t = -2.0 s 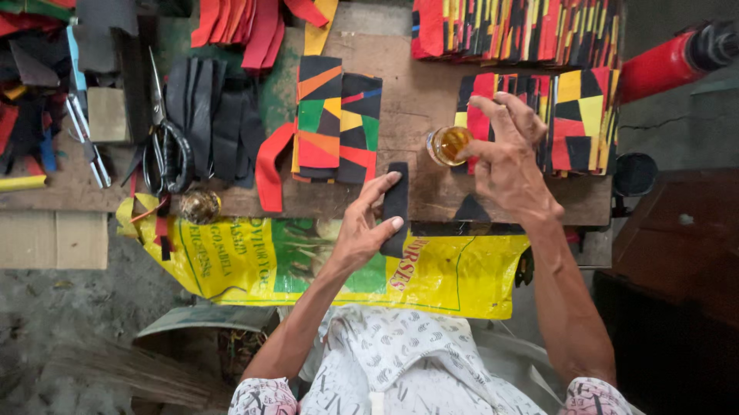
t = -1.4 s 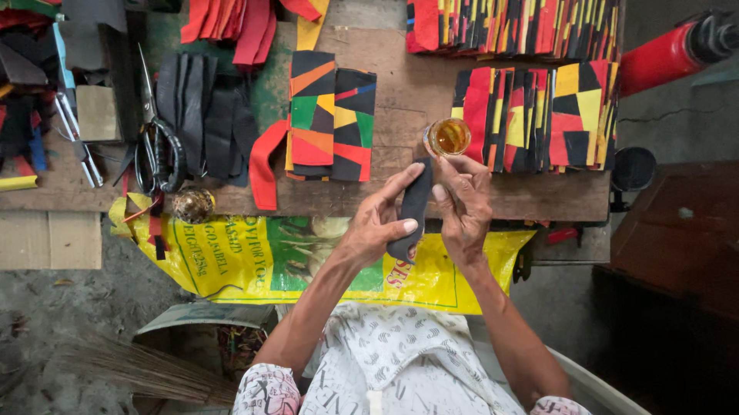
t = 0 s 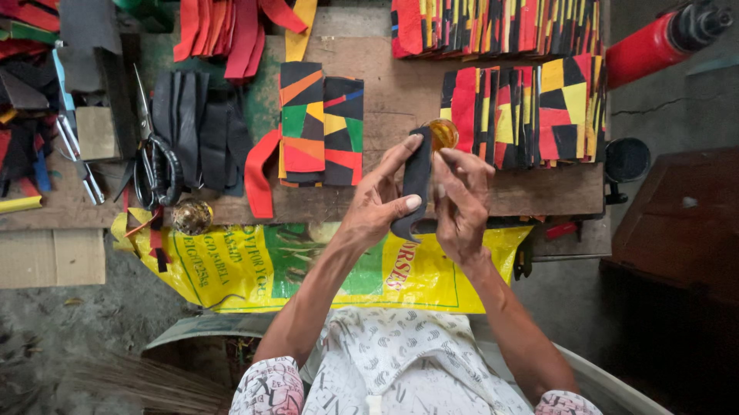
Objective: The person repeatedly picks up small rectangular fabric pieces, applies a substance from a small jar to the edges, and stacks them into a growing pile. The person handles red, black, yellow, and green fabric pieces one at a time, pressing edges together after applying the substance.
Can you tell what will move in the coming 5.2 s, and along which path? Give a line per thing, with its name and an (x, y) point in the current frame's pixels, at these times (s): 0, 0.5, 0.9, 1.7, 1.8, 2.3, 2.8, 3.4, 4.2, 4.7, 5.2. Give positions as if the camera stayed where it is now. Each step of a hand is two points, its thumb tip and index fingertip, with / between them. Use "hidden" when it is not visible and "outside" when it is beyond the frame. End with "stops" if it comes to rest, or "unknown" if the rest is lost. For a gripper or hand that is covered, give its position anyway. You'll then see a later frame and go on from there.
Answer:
black fabric strip: (416, 181) (416, 168) (404, 145) (414, 142) (416, 144) (414, 138) (414, 134) (408, 126) (427, 148) (423, 117) (542, 132)
left hand: (419, 205)/(417, 141) (420, 190)/(415, 125) (409, 157)/(406, 127) (415, 176)/(411, 111) (416, 177)/(412, 112) (417, 171)/(411, 110) (419, 172)/(408, 102) (415, 167)/(402, 100) (425, 186)/(429, 117) (440, 150)/(406, 82) (521, 122)/(525, 80)
right hand: (442, 188)/(432, 159) (450, 188)/(430, 171) (454, 164)/(448, 154) (441, 173)/(429, 144) (441, 171)/(431, 142) (446, 176)/(430, 158) (448, 184)/(429, 168) (444, 191)/(424, 185) (455, 161)/(448, 134) (464, 208)/(450, 181) (541, 190)/(597, 162)

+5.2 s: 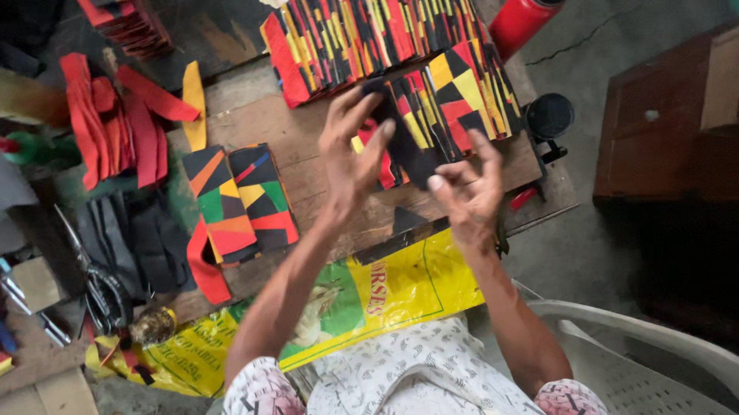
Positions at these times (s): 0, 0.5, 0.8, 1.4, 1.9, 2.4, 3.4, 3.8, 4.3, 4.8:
black fabric strip: (404, 136) (479, 97) (482, 98) (485, 110) (456, 113) (410, 111) stops
multicolored patchwork rectangle: (219, 201) (219, 201) (219, 201) (219, 201) (219, 201) (212, 195) (200, 203) (230, 224) (257, 226) (326, 230)
left hand: (389, 131)/(373, 95) (469, 91)/(470, 56) (472, 93)/(472, 56) (477, 116)/(472, 61) (463, 101)/(442, 52) (225, 256)/(206, 235) (180, 262)/(171, 251) (146, 225)/(136, 209) (252, 215)/(255, 213) (285, 233)/(273, 199)
right hand: (437, 181)/(475, 136) (499, 137)/(551, 112) (500, 138)/(548, 112) (492, 144)/(538, 99) (467, 132)/(471, 74) (396, 166)/(373, 166) (353, 191)/(328, 192) (352, 187)/(325, 191) (349, 184)/(322, 190) (306, 216)/(292, 187)

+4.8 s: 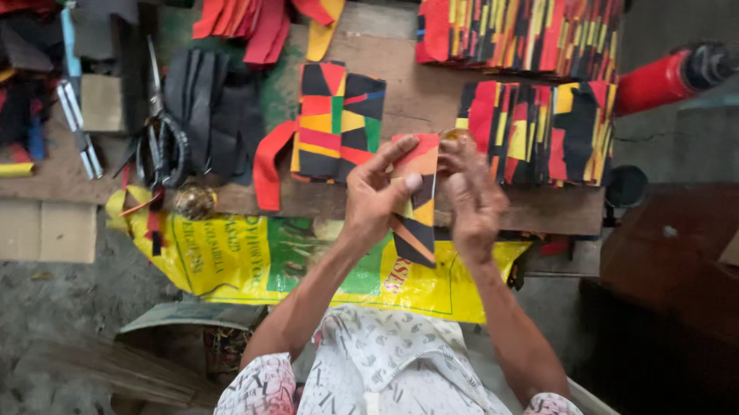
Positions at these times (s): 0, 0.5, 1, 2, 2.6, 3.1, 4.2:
multicolored patchwork rectangle: (415, 198) (425, 207) (425, 206) (425, 197) (423, 195) (425, 197) (420, 178)
left hand: (415, 180)/(411, 144) (439, 202)/(434, 149) (441, 202)/(435, 149) (439, 189)/(430, 136) (440, 188)/(429, 136) (442, 189)/(433, 135) (436, 199)/(431, 146)
right hand: (458, 176)/(461, 143) (460, 184)/(464, 153) (465, 188)/(464, 153) (461, 204)/(459, 178) (460, 212)/(459, 194) (462, 206)/(462, 175) (457, 190)/(464, 162)

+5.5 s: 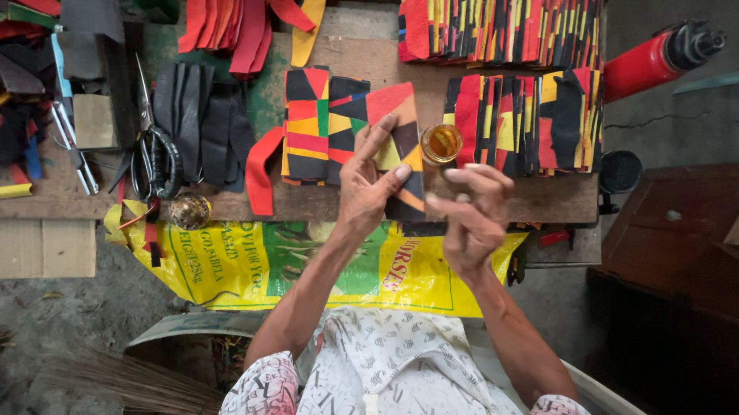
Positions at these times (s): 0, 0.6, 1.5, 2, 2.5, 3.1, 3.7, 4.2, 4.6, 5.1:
multicolored patchwork rectangle: (396, 150) (394, 142) (384, 140) (398, 139) (387, 124) (392, 122) (593, 127) (603, 144) (566, 156) (576, 148)
left hand: (413, 173)/(394, 117) (417, 181)/(384, 108) (409, 178)/(371, 108) (423, 186)/(382, 106) (414, 156)/(362, 94) (387, 117)/(397, 119) (531, 109)/(539, 93) (548, 114)/(561, 100) (546, 139)/(564, 126) (565, 125)/(570, 104)
right hand: (446, 199)/(431, 185) (433, 209)/(430, 176) (459, 201)/(436, 197) (433, 216)/(429, 154) (458, 205)/(458, 174) (459, 204)/(512, 163) (548, 185)/(617, 175) (603, 198)/(662, 193) (583, 175)/(657, 151) (589, 185)/(660, 155)

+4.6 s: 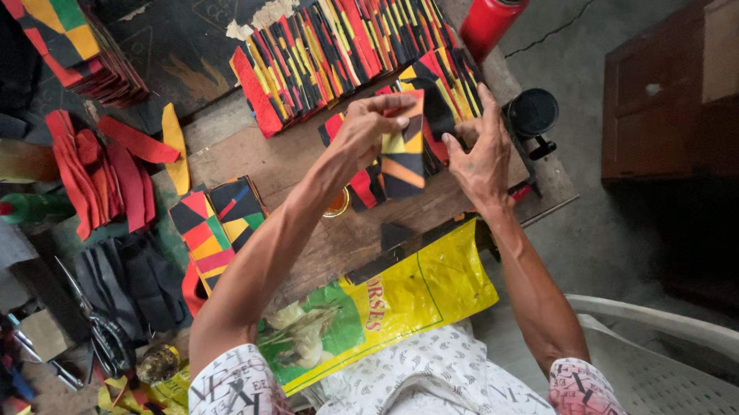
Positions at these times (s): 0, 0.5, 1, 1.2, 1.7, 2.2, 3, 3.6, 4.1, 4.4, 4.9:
multicolored patchwork rectangle: (402, 143) (425, 119) (428, 115) (429, 116) (431, 111) (429, 114) (401, 119) (381, 121) stops
red fabric strip: (139, 142) (139, 142) (139, 142) (139, 142) (139, 142) (139, 142) (139, 142) (139, 142) (155, 160) (118, 186) (221, 271)
left hand: (402, 123)/(411, 101) (421, 93)/(416, 72) (427, 94)/(413, 71) (429, 94)/(412, 68) (430, 99)/(418, 63) (433, 100)/(421, 62) (412, 115)/(416, 79) (138, 162)/(118, 170) (136, 163)/(127, 164) (127, 201)/(102, 184) (229, 283)/(217, 262)
right hand: (445, 137)/(483, 82) (457, 142)/(491, 81) (469, 141)/(493, 81) (469, 142)/(493, 84) (473, 142)/(489, 87) (453, 140)/(475, 89) (425, 143)/(416, 91) (336, 208)/(306, 207) (344, 208)/(318, 205) (338, 204)/(313, 206) (344, 203)/(319, 206)

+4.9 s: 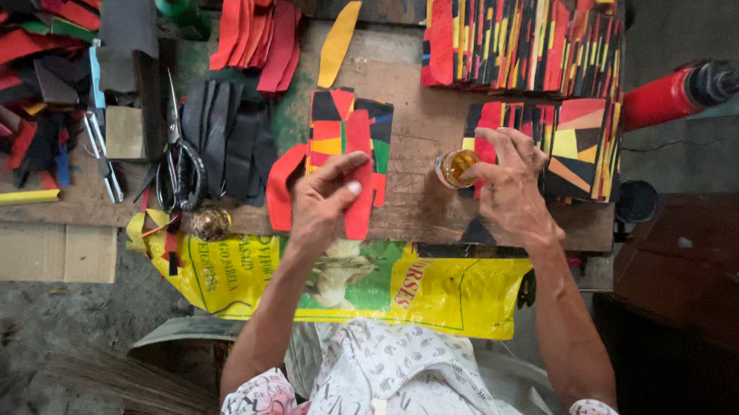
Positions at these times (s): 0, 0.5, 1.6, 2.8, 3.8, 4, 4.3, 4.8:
red fabric strip: (359, 174) (403, 226) (413, 222) (403, 195) (427, 194) (424, 190) (424, 187) (416, 167)
left hand: (357, 188)/(362, 164) (408, 217)/(406, 179) (420, 217)/(418, 173) (408, 205)/(402, 165) (432, 222)/(428, 164) (432, 216)/(425, 161) (432, 212)/(424, 157) (424, 196)/(418, 162)
right hand: (491, 190)/(469, 179) (461, 187)/(456, 174) (446, 205)/(435, 174) (489, 182)/(471, 174) (452, 204)/(445, 175) (453, 213)/(439, 195) (455, 214)/(439, 198) (462, 221)/(456, 193)

